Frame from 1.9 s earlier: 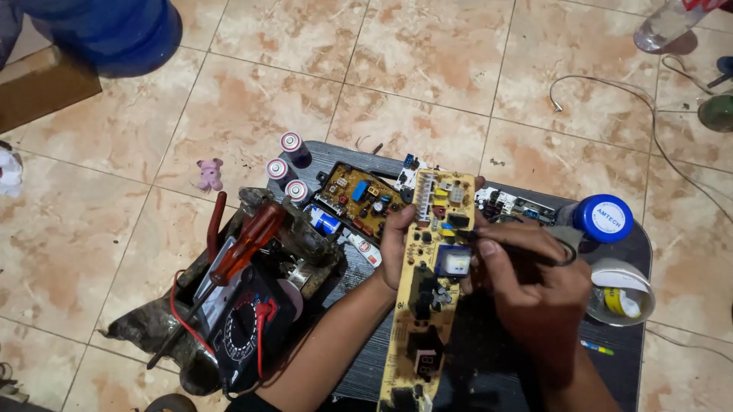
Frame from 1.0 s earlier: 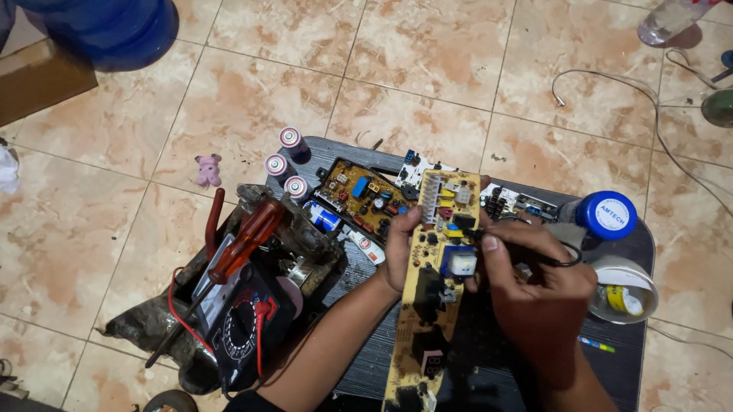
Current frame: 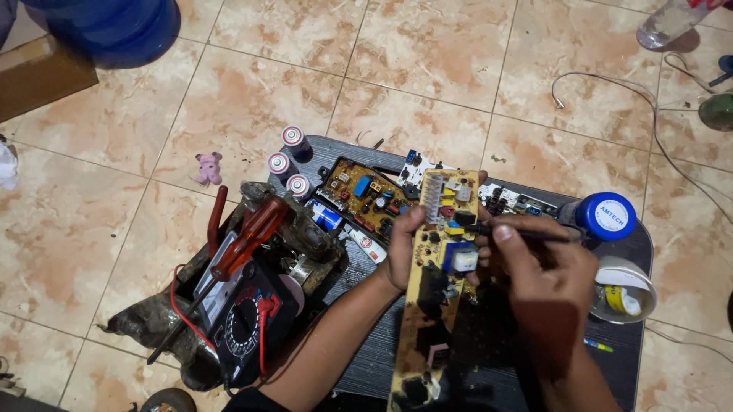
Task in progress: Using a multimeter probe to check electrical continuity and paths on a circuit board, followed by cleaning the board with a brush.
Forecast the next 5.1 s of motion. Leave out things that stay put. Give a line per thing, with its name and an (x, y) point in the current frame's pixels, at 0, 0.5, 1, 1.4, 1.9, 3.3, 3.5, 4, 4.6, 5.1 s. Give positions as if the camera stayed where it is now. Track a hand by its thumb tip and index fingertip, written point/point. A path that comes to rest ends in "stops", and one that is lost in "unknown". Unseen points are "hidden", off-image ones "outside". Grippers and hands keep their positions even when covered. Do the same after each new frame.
black multimeter probe: (521, 233) (527, 246) (518, 247) (519, 235) (509, 225) (519, 241) (513, 247) (515, 235) (516, 231) (523, 244)
left hand: (424, 210)/(486, 216) (426, 211)/(480, 207) (425, 213)/(474, 185) (423, 215)/(478, 180) (418, 212)/(485, 211) (427, 216)/(480, 213) (429, 214)/(477, 212) (428, 213)/(478, 208) (421, 200)/(478, 206) (429, 212)/(482, 214)
right hand: (501, 231)/(494, 227) (507, 239)/(505, 231) (495, 241)/(494, 234) (499, 234)/(494, 230) (490, 224)/(481, 221) (488, 239)/(484, 230) (486, 241)/(483, 234) (488, 230)/(484, 226) (477, 233)/(476, 233) (488, 237)/(484, 238)

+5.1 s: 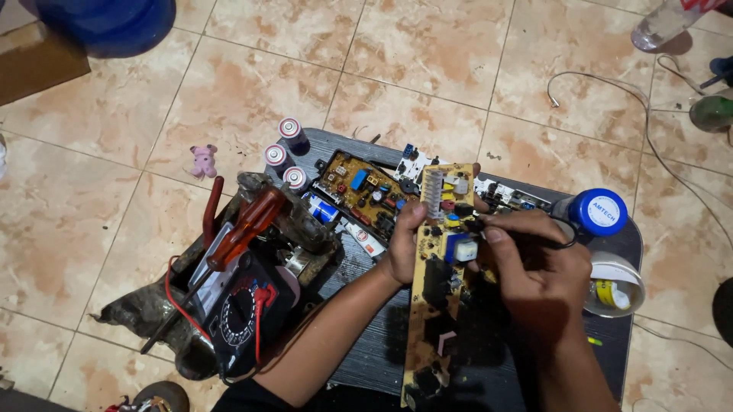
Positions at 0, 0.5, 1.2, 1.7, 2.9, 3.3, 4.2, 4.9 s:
black multimeter probe: (518, 235) (521, 226) (517, 220) (516, 219) (519, 240) (522, 229) (517, 219) (512, 221)
left hand: (426, 203)/(478, 207) (428, 205)/(484, 206) (429, 193)/(475, 204) (430, 198)/(479, 195) (422, 210)/(475, 208) (420, 195)/(430, 183) (424, 194)/(449, 207) (416, 199)/(427, 189)
right hand: (484, 228)/(480, 229) (486, 221)/(480, 222) (476, 222)/(473, 220) (488, 221)/(488, 209) (495, 233)/(491, 223) (496, 225)/(489, 216) (491, 220)/(485, 219) (489, 212)/(482, 211)

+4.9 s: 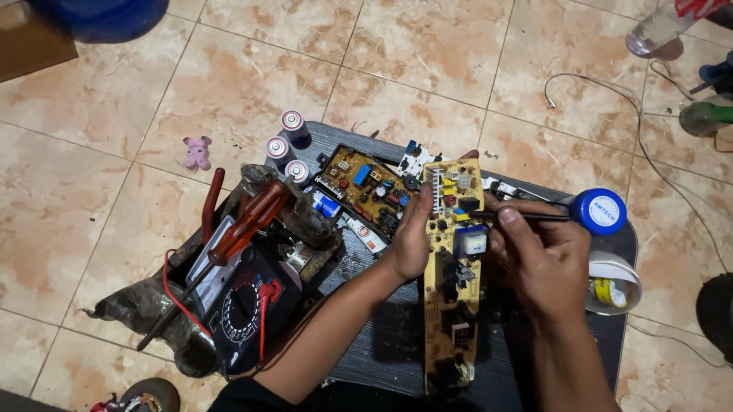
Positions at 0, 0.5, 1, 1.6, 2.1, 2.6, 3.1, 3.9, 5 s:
black multimeter probe: (522, 216) (519, 214) (518, 213) (522, 233) (512, 236) (534, 227) (523, 240) (520, 235) (510, 236)
left hand: (423, 194)/(431, 185) (424, 195)/(429, 180) (418, 191)/(431, 177) (436, 200)/(469, 157) (440, 200)/(489, 199) (447, 203)/(481, 174) (438, 204)/(479, 162) (431, 201)/(486, 197) (429, 188)/(475, 182)
right hand: (500, 207)/(492, 207) (499, 204)/(491, 204) (500, 207)/(493, 204) (501, 224)/(488, 219) (492, 228)/(485, 222) (509, 220)/(498, 212) (500, 225)/(498, 218) (501, 225)/(491, 220) (483, 214)/(482, 214)

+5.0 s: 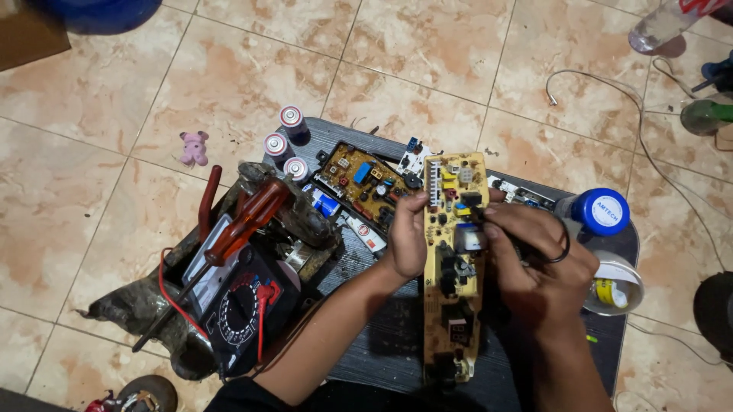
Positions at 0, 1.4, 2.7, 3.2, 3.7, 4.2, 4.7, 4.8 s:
black multimeter probe: (515, 240) (529, 232) (517, 218) stops
left hand: (432, 190)/(479, 183) (429, 192)/(488, 194) (425, 188)/(482, 184) (429, 181)/(474, 171) (416, 181)/(465, 178) (434, 171)/(467, 167) (427, 182)/(463, 176) (422, 188)/(441, 178)
right hand: (488, 217)/(487, 218) (502, 217)/(502, 220) (492, 209)/(488, 205) stops

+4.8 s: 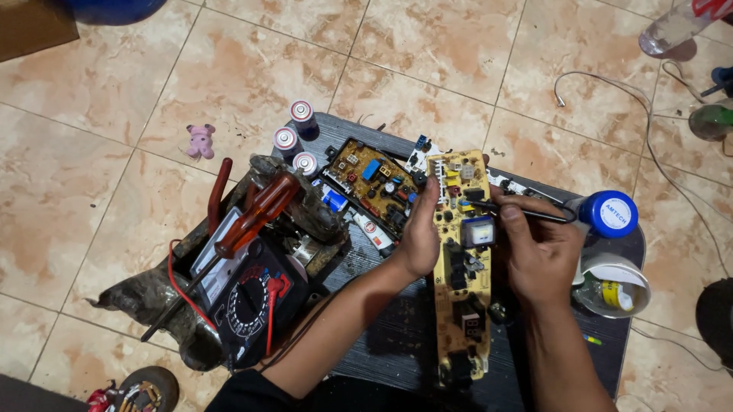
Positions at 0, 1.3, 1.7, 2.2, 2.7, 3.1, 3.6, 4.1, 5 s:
long yellow circuit board: (462, 268) (470, 278) (470, 278) (474, 283) stops
black multimeter probe: (526, 213) (532, 236) (533, 235) (536, 233) (542, 219) (553, 230) (535, 238) (521, 243) (525, 237)
left hand: (431, 185)/(449, 176) (446, 194)/(495, 193) (445, 193)/(497, 194) (451, 199)/(499, 193) (446, 192)/(497, 192) (446, 193)/(494, 190) (451, 202)/(451, 233) (460, 199)/(502, 195) (468, 195)/(493, 183)
right hand: (505, 204)/(499, 204) (507, 220)/(504, 215) (510, 219)/(503, 216) (510, 216)/(501, 217) (516, 212)/(505, 216) (530, 221)/(522, 217) (511, 228)/(505, 219) (496, 223)/(490, 222) (499, 220)/(494, 219)

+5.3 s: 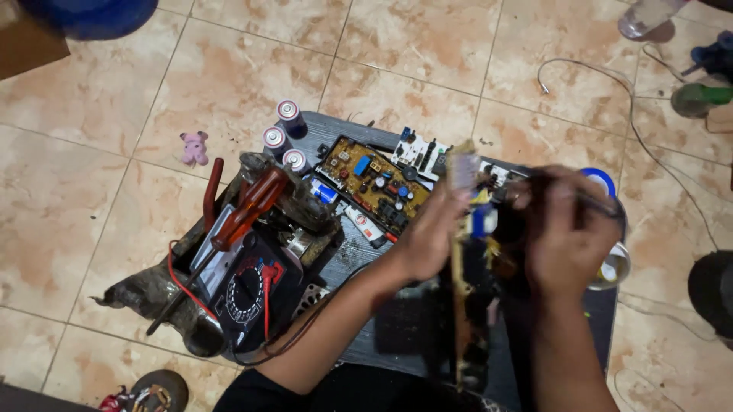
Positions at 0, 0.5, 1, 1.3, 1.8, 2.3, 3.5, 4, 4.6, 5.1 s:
long yellow circuit board: (472, 265) (492, 334) (446, 280) (447, 267) (435, 271) (440, 268) (434, 276) (441, 271) (448, 272) (435, 275)
black multimeter probe: (578, 195) (568, 218) (559, 238) (570, 230) (538, 251) (541, 252) (527, 251) (523, 252) (563, 255) (542, 250)
left hand: (461, 188)/(477, 152) (571, 316)/(571, 223) (449, 188)/(508, 204) (447, 190)/(504, 205) (457, 238)/(468, 217) (461, 225)/(472, 214) (449, 202)/(447, 222) (463, 206)/(436, 225) (473, 205)/(461, 225) (435, 201)/(430, 221)
right hand: (562, 176)/(547, 178) (558, 243)/(545, 230) (593, 239)/(542, 225) (557, 224)/(550, 209) (524, 244)/(522, 242) (536, 247)/(526, 243) (524, 242)/(514, 248) (504, 248)/(498, 245) (561, 247)/(547, 244) (520, 238)/(523, 241)

